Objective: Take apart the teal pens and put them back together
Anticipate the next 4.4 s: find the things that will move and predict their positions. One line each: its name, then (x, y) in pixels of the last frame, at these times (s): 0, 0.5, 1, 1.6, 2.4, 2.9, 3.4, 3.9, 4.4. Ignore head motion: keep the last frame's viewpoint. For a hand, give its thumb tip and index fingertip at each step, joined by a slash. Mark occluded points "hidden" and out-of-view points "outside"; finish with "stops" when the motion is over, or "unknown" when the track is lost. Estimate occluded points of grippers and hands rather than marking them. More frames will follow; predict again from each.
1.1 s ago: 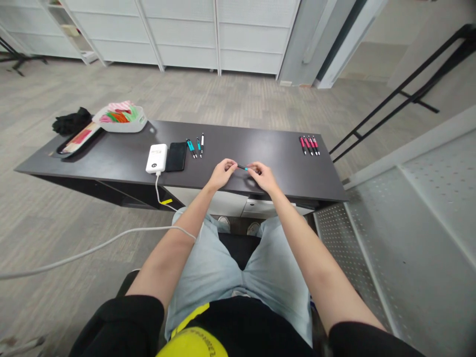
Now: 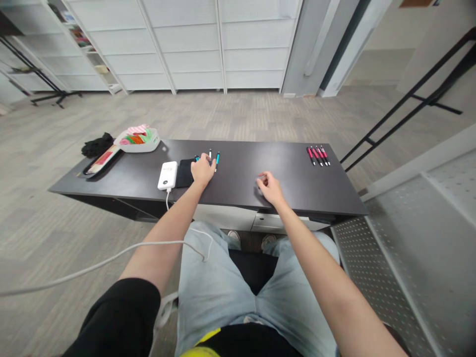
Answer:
white pen barrel: (210, 154) (216, 150) (249, 180) (255, 180) (253, 181) (256, 181) (256, 181) (259, 181) (260, 182)
left hand: (215, 161)/(213, 161) (215, 157)/(216, 160) (250, 181)/(248, 180) (245, 175)/(245, 176) (243, 174)/(242, 182) (244, 175)/(239, 184) (243, 172)/(240, 184) (246, 174)/(243, 187) (245, 174)/(243, 186)
right hand: (258, 180)/(260, 178) (258, 179)/(259, 177) (253, 180)/(253, 185) (254, 180)/(253, 186) (253, 180)/(254, 188) (254, 180)/(255, 185) stops

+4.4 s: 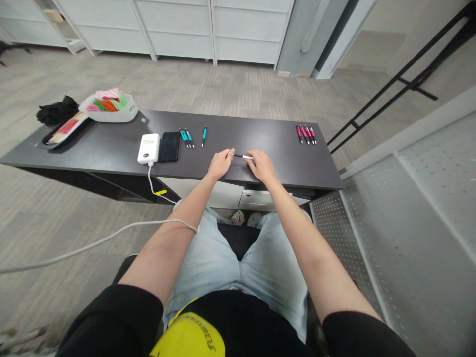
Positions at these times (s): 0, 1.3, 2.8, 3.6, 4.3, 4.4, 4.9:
white pen barrel: (248, 158) (252, 151) (235, 158) (230, 178) (254, 164) (253, 163) (252, 167)
black pen grip: (238, 156) (244, 146) (233, 154) (221, 164) (242, 161) (244, 162) (243, 167)
left hand: (233, 150)/(231, 162) (230, 148)/(230, 145) (231, 145)/(235, 153) (229, 157)/(235, 179) (246, 161)/(244, 162) (247, 164)/(244, 164) (248, 166)/(243, 168)
right hand: (245, 157)/(243, 158) (251, 152)/(248, 156) (233, 158)/(235, 167) (226, 174)/(233, 190) (248, 164)/(245, 165) (251, 163)/(246, 168) (247, 169)/(245, 167)

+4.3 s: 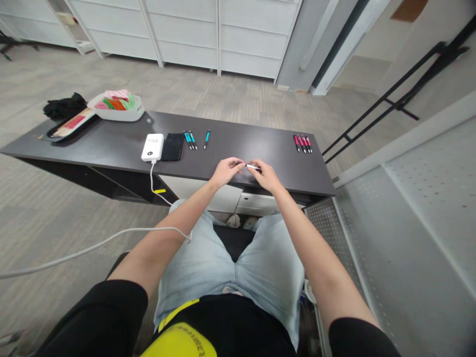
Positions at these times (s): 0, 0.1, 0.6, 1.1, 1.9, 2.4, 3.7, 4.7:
black pen grip: (242, 165) (244, 166) (242, 170) (241, 168) (240, 168) (240, 165) (228, 157) (223, 157)
white ink refill: hidden hidden hidden hidden hidden (246, 166) (247, 162) (263, 152)
left hand: (246, 164)/(244, 165) (247, 167)/(244, 167) (248, 169)/(243, 171) (245, 169)/(241, 171) (241, 168)/(239, 170) (238, 164)/(237, 165) (226, 158)/(225, 157) (222, 152)/(223, 150)
right hand: (247, 167)/(245, 168) (250, 167)/(245, 172) (246, 172)/(245, 171) (247, 170)/(246, 171) (247, 171)/(247, 172) (249, 169)/(248, 169) (251, 168)/(253, 172) (258, 160)/(263, 165)

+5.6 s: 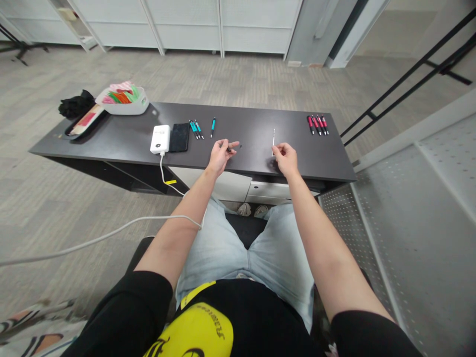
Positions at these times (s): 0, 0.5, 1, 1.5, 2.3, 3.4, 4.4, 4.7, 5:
black pen grip: (230, 150) (230, 151) (230, 148) (220, 145) (224, 153) (227, 145) (245, 150) (247, 148) (248, 144)
left hand: (228, 138)/(225, 142) (228, 138)/(226, 143) (229, 137)/(226, 142) (218, 120)/(217, 131) (217, 117)/(215, 128) (224, 142)/(216, 144) (247, 158)/(242, 147) (253, 153)/(244, 146) (254, 147)/(244, 142)

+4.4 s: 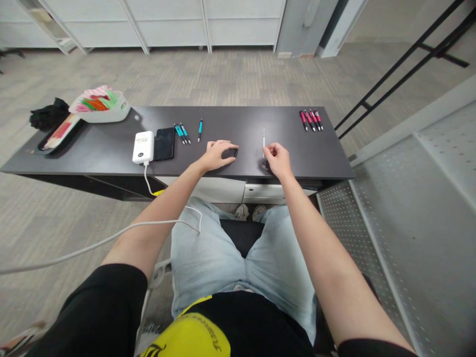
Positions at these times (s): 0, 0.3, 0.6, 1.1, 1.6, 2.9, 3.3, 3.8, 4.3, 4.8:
white ink refill: (264, 140) (264, 139) (263, 139) (263, 140) (263, 141) (259, 142) (258, 142) (255, 144) stops
left hand: (238, 160)/(233, 149) (244, 155)/(234, 148) (245, 149)/(234, 143) (234, 147)/(237, 146) (233, 145)/(235, 149) (230, 142)/(233, 142) (232, 148)/(235, 147) (234, 147)/(239, 145) (244, 141)/(242, 138) (245, 130)/(247, 129)
right hand: (261, 147)/(266, 152) (260, 147)/(266, 153) (259, 147)/(266, 153) (261, 148)/(265, 153) (261, 149)/(265, 153) (259, 151)/(262, 155) (258, 151)/(261, 156) (256, 153)/(259, 158) stops

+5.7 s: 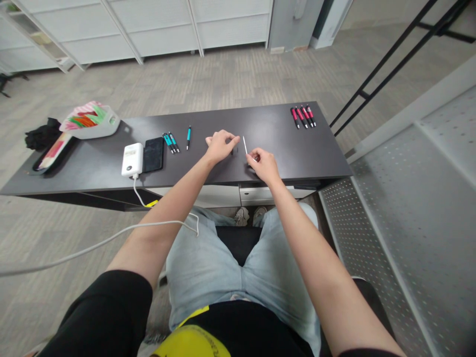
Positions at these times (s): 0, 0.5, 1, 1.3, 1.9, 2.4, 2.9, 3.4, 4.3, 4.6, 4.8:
left hand: (238, 138)/(237, 144) (247, 139)/(242, 145) (247, 143)/(240, 149) (236, 132)/(232, 139) (214, 153)/(211, 146) stops
right hand: (247, 156)/(246, 159) (248, 153)/(249, 157) (248, 153)/(246, 156) (250, 150)/(247, 153) (257, 149)/(251, 146) (256, 143)/(249, 141) (265, 142)/(261, 140) (257, 152)/(259, 153) (265, 153)/(263, 152) stops

